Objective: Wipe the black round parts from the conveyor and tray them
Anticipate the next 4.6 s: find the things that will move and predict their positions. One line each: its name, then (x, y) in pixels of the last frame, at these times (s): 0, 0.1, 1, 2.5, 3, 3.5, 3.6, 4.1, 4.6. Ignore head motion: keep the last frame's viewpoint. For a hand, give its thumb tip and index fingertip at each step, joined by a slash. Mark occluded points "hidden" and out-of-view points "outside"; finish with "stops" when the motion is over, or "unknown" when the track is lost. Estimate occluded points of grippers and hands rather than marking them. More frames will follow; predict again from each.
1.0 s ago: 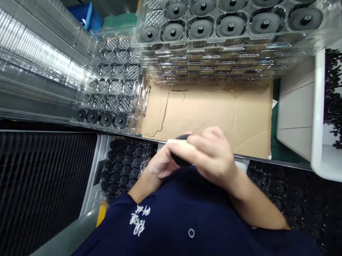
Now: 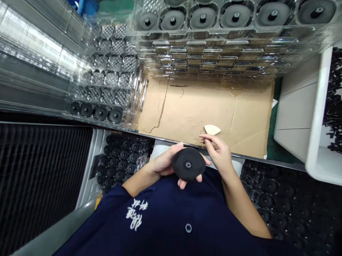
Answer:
black round plastic part: (188, 164) (190, 166) (189, 165) (190, 153) (193, 173) (203, 177) (212, 180) outside outside
left hand: (185, 139)/(209, 166) (190, 142)/(210, 170) (194, 144)/(205, 169) (192, 167)/(189, 133) (195, 191)/(196, 137) (199, 190)/(203, 145) (204, 186)/(209, 148) (229, 201)/(233, 185) (226, 203)/(232, 190)
right hand: (205, 139)/(199, 136) (202, 140)/(197, 137) (205, 175)/(195, 152) (212, 151)/(213, 141) (200, 180)/(193, 169) (222, 188)/(216, 182) (215, 195)/(211, 176) (292, 245)/(292, 246) outside

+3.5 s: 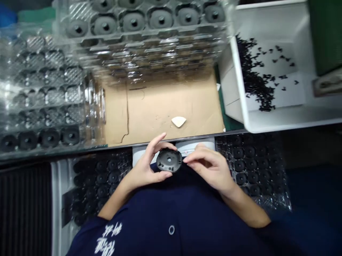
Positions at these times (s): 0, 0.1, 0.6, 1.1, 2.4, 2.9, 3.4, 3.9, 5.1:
black round plastic part: (169, 161) (177, 160) (279, 194) (278, 193) hidden hidden hidden hidden hidden
black round plastic part: hidden hidden hidden hidden hidden hidden hidden (135, 138) (142, 140)
cream wedge-shaped sponge: (178, 122) (178, 122) (178, 122) (178, 122) (178, 122) (178, 122) (178, 122) (178, 122) (132, 122)
left hand: (172, 175)/(165, 134) (177, 170)/(172, 135) (206, 175)/(207, 161) (205, 178)/(208, 166) (158, 140)/(161, 127) (156, 137)/(160, 127) (164, 139)/(163, 121) (136, 155)/(144, 126) (141, 144)/(148, 125)
right hand: (187, 164)/(182, 161) (185, 172)/(178, 158) (263, 189)/(264, 190) (310, 217)/(317, 214) unknown

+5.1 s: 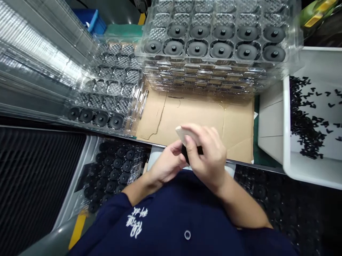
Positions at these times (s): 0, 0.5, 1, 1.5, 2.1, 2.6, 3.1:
black round plastic part: (190, 153) (187, 163) (180, 159) (168, 145) (179, 142) (184, 149) (183, 154)
cream wedge-shaped sponge: (185, 135) (191, 147) (176, 139) (199, 138) (169, 148) (193, 147) (184, 140)
left hand: (184, 154)/(187, 137) (194, 174)/(195, 155) (182, 167)/(187, 148) (158, 144)/(176, 134) (177, 154)/(179, 133) (175, 158)/(184, 136) (181, 158)/(188, 140)
right hand: (188, 151)/(180, 142) (192, 152)/(180, 148) (185, 142)/(178, 132) (198, 141)/(197, 134) (183, 153)/(175, 142) (195, 157)/(186, 145) (195, 144)/(184, 138)

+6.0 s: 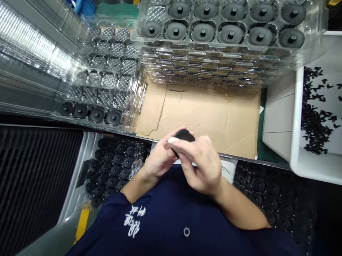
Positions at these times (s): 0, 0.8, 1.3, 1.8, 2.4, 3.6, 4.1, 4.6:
black round plastic part: (183, 139) (187, 159) (186, 151) (182, 149) (165, 141) (111, 180) (98, 189) (98, 189)
cream wedge-shaped sponge: (175, 143) (190, 140) (204, 134) (210, 137) (199, 125) hidden hidden hidden
left hand: (177, 150)/(181, 127) (192, 162)/(193, 151) (172, 151)/(190, 135) (165, 150)/(182, 135) (141, 134)/(163, 130) (101, 179)/(101, 179) (77, 201)/(75, 204) (72, 199)/(70, 200)
right hand: (187, 153)/(176, 143) (191, 145)/(178, 139) (203, 132)/(199, 128) (210, 140)/(205, 128) (200, 123)/(200, 116) (164, 135)/(169, 133) unknown

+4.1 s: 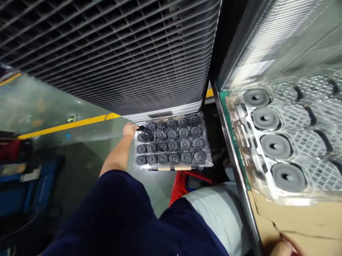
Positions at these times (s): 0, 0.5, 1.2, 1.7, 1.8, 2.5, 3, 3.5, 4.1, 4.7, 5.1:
clear plastic compartment tray: hidden hidden hidden hidden hidden hidden hidden (227, 180) (158, 168) (171, 149) (172, 148)

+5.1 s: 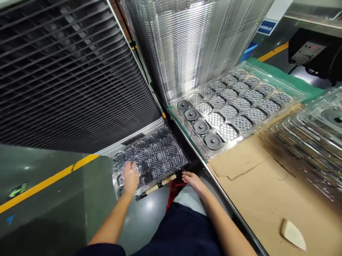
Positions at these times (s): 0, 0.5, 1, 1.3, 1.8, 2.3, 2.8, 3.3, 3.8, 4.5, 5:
clear plastic compartment tray: (150, 161) (144, 165) (166, 151) (166, 151) (166, 151) (166, 151) (166, 151) (166, 151) (166, 151) hidden hidden
left hand: (140, 171)/(138, 162) (165, 178)/(164, 169) (170, 176)/(168, 170) (170, 176)/(169, 169) (196, 180)/(198, 174) (252, 214)/(278, 217) (242, 215)/(277, 200) (253, 210)/(271, 198) (251, 211)/(276, 201) (239, 203)/(268, 197) (236, 196)/(266, 195)
right hand: (183, 170)/(182, 170) (198, 183)/(195, 177) (195, 180)/(195, 176) (195, 183)/(194, 178) (198, 191)/(197, 184) outside outside outside outside outside outside

